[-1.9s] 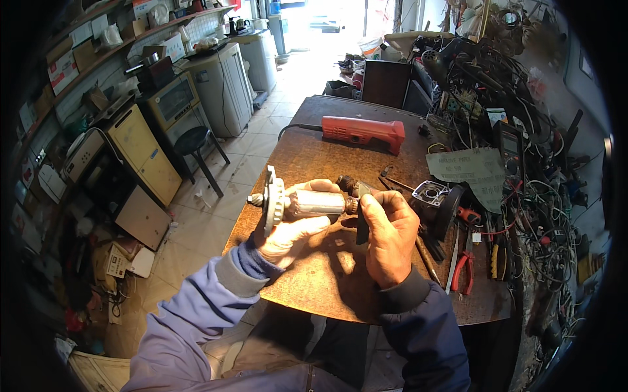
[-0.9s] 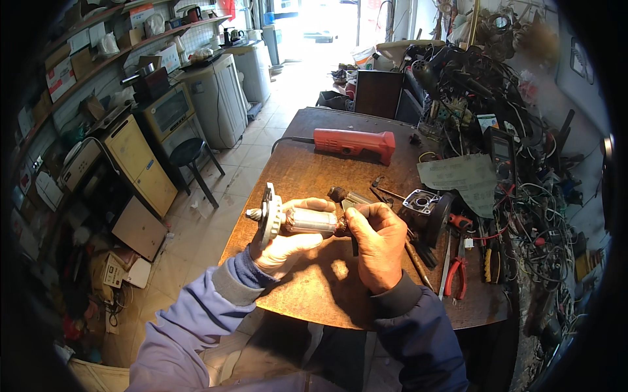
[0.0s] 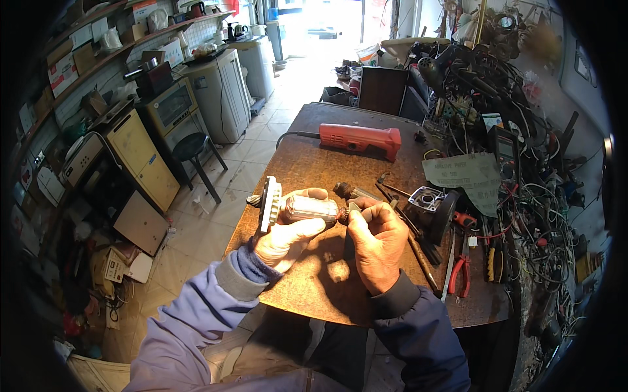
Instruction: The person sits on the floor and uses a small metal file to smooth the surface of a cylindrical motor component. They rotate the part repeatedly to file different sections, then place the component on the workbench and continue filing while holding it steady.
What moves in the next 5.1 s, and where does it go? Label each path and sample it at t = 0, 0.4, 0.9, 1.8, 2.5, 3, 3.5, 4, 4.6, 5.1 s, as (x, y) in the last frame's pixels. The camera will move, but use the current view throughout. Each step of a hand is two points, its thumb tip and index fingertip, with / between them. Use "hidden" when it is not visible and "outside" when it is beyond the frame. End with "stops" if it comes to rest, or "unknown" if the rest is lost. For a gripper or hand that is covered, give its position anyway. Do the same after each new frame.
motor armature with fan and bearing plate: (301, 208) (312, 231) (295, 200) (295, 201) (313, 237) (297, 192) (297, 191) (295, 199) (298, 205) (302, 209)
small flat metal file: (352, 220) (360, 224) (360, 215) (349, 221) (361, 224) (362, 210) (348, 215) (342, 217) (348, 221) (351, 223)
left hand: (317, 225)/(321, 193) (331, 252)/(341, 216) (305, 217)/(305, 178) (307, 215)/(309, 184) (332, 257)/(340, 225) (296, 201)/(302, 178) (302, 203)/(307, 185) (309, 212)/(316, 199) (318, 217)/(321, 201) (324, 225)/(327, 199)
right hand: (352, 212)/(356, 218) (362, 202)/(361, 208) (363, 203)/(363, 211) (350, 214)/(354, 215) (357, 209)/(357, 216) (364, 205)/(368, 202) (347, 216)/(352, 213) (340, 220)/(345, 217) (348, 216)/(351, 208) (353, 215)/(356, 217)

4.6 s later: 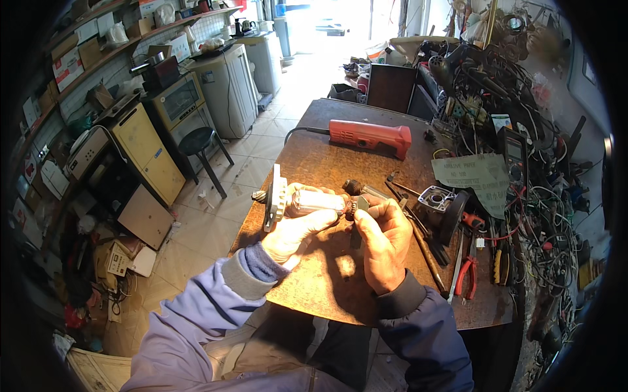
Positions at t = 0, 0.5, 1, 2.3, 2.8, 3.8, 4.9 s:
motor armature with fan and bearing plate: (308, 202) (312, 206) (333, 232) (327, 205) stops
small flat metal file: (358, 220) (361, 221) (376, 215) (371, 202) (370, 202) (362, 208) (358, 209)
left hand: (328, 214)/(332, 198) (334, 223)/(337, 196) (349, 262)/(364, 226) (338, 218)/(337, 190) (341, 223)/(341, 195) (344, 219)/(341, 207) (342, 219)/(340, 211)
right hand: (359, 214)/(362, 206) (364, 213)/(367, 215) (381, 198)/(381, 204) (373, 205)/(371, 202) (370, 207)/(368, 207) (363, 213)/(362, 211) (361, 214)/(359, 214)

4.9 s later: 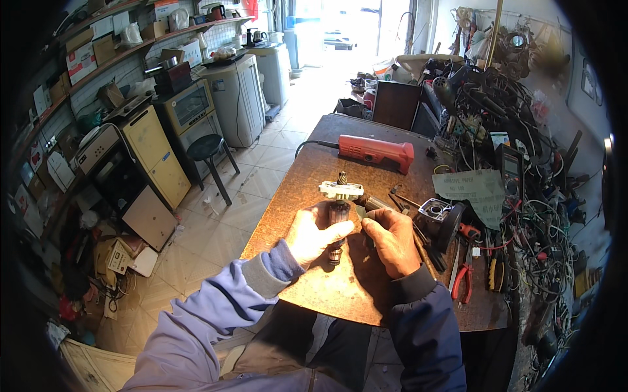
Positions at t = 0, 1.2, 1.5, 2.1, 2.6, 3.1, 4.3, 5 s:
motor armature with fan and bearing plate: (338, 216) (323, 197) (318, 193) (324, 198) (328, 203) (331, 206) (329, 204) (336, 213)
small flat metal file: (363, 218) (376, 213) (367, 214) (367, 214) (366, 220) (372, 218) (369, 220) (387, 212)
left hand: (350, 225)/(348, 218) (323, 200)/(327, 190) (319, 200)/(321, 184) (332, 214)/(336, 194) (341, 221)/(339, 189) (338, 226)/(344, 191) (335, 214)/(343, 198) (344, 230)/(348, 195)
right hand: (366, 222)/(364, 222) (375, 213)/(378, 209) (372, 216)/(373, 212) (362, 220)/(366, 220) (371, 218)/(373, 220) (373, 213)/(374, 215) (370, 216)/(377, 216) (389, 206)/(389, 208)

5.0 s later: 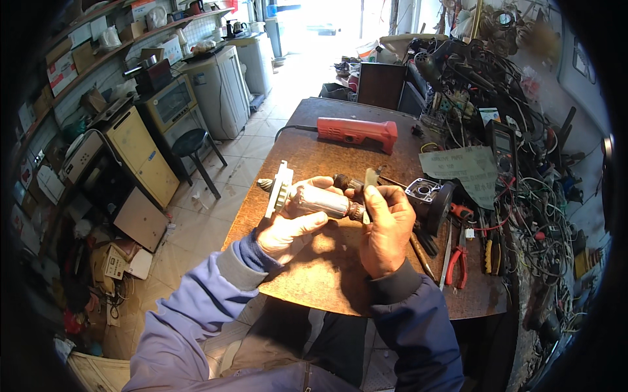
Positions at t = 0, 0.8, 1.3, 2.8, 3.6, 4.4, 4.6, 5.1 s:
motor armature with fan and bearing plate: (313, 199) (298, 184) (300, 189) (294, 187) (295, 187) (310, 206) (304, 196) (310, 205)
small flat metal file: (369, 195) (353, 198) (352, 202) (338, 199) (349, 193) (360, 189) (355, 192) (363, 186)
left hand: (322, 217)/(326, 180) (302, 192)/(308, 170) (315, 204)/(317, 174) (300, 202)/(299, 173) (305, 200)/(302, 174) (329, 216)/(319, 187) (321, 210)/(312, 183) (331, 219)/(322, 187)
right hand: (371, 188)/(371, 190) (355, 200)/(359, 195) (347, 204)/(352, 203) (345, 205)/(347, 198) (351, 199)/(354, 199) (360, 194)/(364, 196) (354, 201)/(358, 202) (364, 191)/(369, 193)

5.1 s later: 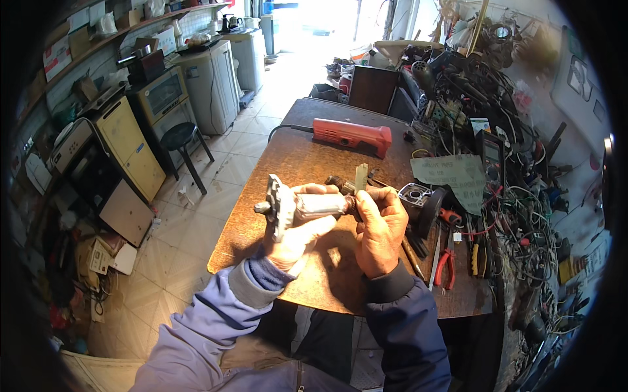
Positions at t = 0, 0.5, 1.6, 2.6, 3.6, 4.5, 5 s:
motor armature with fan and bearing plate: (308, 206) (302, 202) (303, 195) (301, 196) (299, 193) (311, 207) (304, 194)
small flat metal file: (360, 189) (354, 197) (353, 194) (353, 198) (351, 195) (355, 202) (363, 193)
left hand: (328, 220)/(320, 189) (322, 217)/(313, 185) (313, 203)/(318, 189) (311, 225)/(324, 196) (317, 213)/(313, 180) (331, 225)/(333, 189) (313, 215)/(316, 185)
right hand: (360, 194)/(365, 196) (352, 204)/(358, 207) (354, 204)/(359, 205) (348, 206)/(355, 206) (356, 202)/(358, 201) (364, 202)/(368, 208) (373, 194)/(370, 201)

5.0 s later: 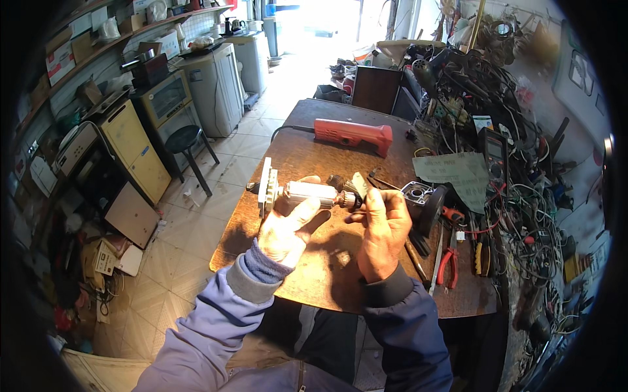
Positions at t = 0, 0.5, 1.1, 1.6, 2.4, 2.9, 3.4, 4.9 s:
motor armature with fan and bearing plate: (303, 193) (299, 192) (304, 198) (325, 226) (298, 187) (298, 193) (295, 194) (295, 197)
left hand: (313, 214)/(315, 184) (311, 212)/(315, 186) (321, 211)/(320, 183) (334, 231)/(344, 200) (299, 195)/(302, 176) (305, 203)/(306, 178) (303, 200)/(305, 182) (300, 202)/(301, 176)
right hand: (372, 192)/(369, 199) (358, 201)/(361, 197) (355, 201)/(358, 204) (366, 197)/(367, 198) (357, 208)/(353, 199) (336, 212)/(336, 196) (332, 213)/(335, 197) (331, 222)/(334, 201)

